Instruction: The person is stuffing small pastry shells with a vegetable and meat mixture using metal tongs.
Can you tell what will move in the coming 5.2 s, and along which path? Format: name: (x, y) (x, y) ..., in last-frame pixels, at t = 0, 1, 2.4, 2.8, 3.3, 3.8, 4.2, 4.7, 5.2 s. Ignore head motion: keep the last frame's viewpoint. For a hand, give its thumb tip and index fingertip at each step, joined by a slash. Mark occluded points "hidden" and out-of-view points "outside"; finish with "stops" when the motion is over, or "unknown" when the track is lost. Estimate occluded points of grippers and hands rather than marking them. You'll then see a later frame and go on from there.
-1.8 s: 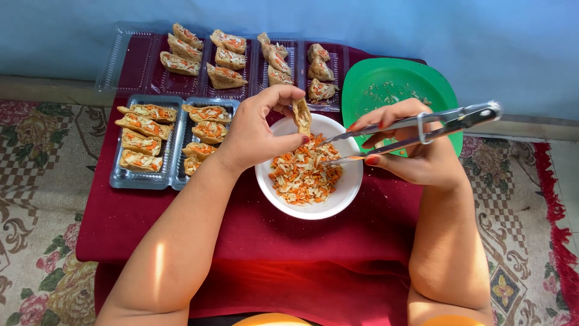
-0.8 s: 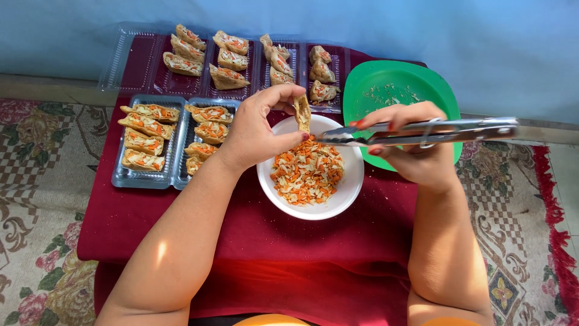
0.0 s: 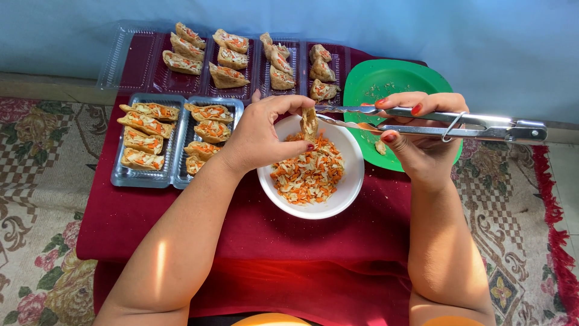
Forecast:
metal tongs: (427, 122) (398, 139) (380, 120) (360, 101) (383, 95) (375, 114) (401, 104) (425, 115) (359, 137)
golden pastry shell: (309, 124) (304, 116) (304, 122) (302, 120) (299, 116) (299, 125) (301, 127) (302, 134) (298, 126)
left hand: (311, 144)/(312, 103) (307, 137)/(306, 96) (302, 142)/(306, 105) (302, 141)/(306, 102) (297, 139)/(300, 98) (294, 144)/(304, 111) (297, 149)/(305, 113) (299, 151)/(309, 119) (295, 147)/(303, 112)
right hand: (387, 132)/(424, 112) (354, 153)/(374, 141) (344, 149)/(331, 119) (332, 135)/(331, 105) (348, 130)/(352, 108) (347, 145)/(331, 117) (362, 134)/(364, 113) (369, 140)/(385, 122) (336, 158)/(319, 136)

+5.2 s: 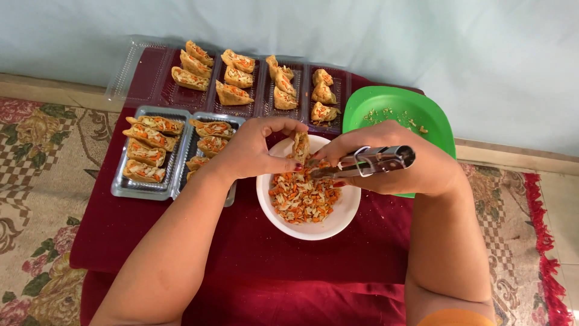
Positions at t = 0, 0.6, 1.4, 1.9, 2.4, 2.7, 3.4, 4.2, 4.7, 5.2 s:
metal tongs: (359, 165) (359, 166) (399, 163) (381, 170) (378, 180) (406, 177) (351, 169) (402, 178) (394, 185) (396, 180)
golden pastry shell: (300, 148) (300, 149) (304, 157) (303, 157) (302, 156) (301, 149) (300, 148) (303, 154) (302, 146) (300, 135)
left hand: (296, 168)/(306, 134) (297, 169)/(306, 137) (297, 173)/(311, 144) (298, 173)/(311, 141) (303, 174)/(308, 135) (299, 168)/(307, 134) (298, 167)/(306, 134) (297, 172)/(310, 139) (302, 167)/(309, 127) (304, 153)/(301, 119)
right hand: (336, 183)/(321, 161) (338, 179)/(327, 170) (363, 164)/(358, 162) (372, 168)/(344, 169) (343, 179)/(341, 184) (361, 186)/(355, 176) (328, 183)/(323, 170) (378, 168)/(361, 173) (376, 197)/(352, 175) (351, 175)/(356, 164)

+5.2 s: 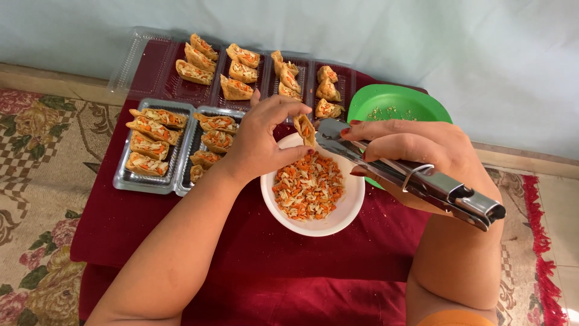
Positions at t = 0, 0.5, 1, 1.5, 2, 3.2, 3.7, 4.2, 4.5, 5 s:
metal tongs: (407, 176) (402, 172) (413, 160) (398, 167) (425, 154) (436, 159) (353, 178) (342, 181) (363, 177) (344, 185)
left hand: (309, 149)/(308, 114) (313, 142)/(299, 118) (305, 131)/(298, 119) (301, 132)/(298, 121) (305, 133)/(298, 119) (305, 137)/(299, 124) (300, 131)/(296, 116) stops
right hand: (361, 170)/(366, 159) (350, 174)/(364, 156) (354, 157)/(378, 146) (358, 163)/(361, 156) (366, 154)/(387, 149) (371, 168)/(395, 148) (342, 185)/(318, 173) (338, 181)/(318, 181) (363, 175)/(330, 175) (343, 186)/(320, 188)

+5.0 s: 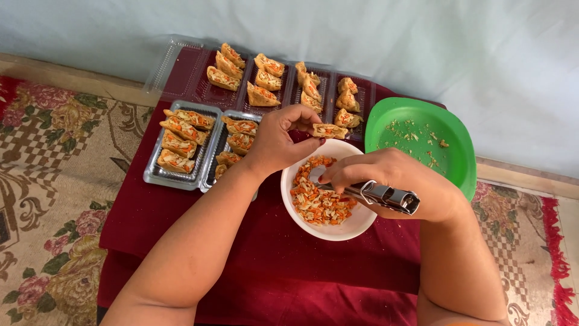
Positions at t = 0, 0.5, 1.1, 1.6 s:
metal tongs: (364, 190) (384, 186) (437, 157) (410, 159)
right hand: (363, 191)/(341, 192) (374, 184)/(354, 188) (382, 162)/(407, 151) (359, 160)/(381, 151)

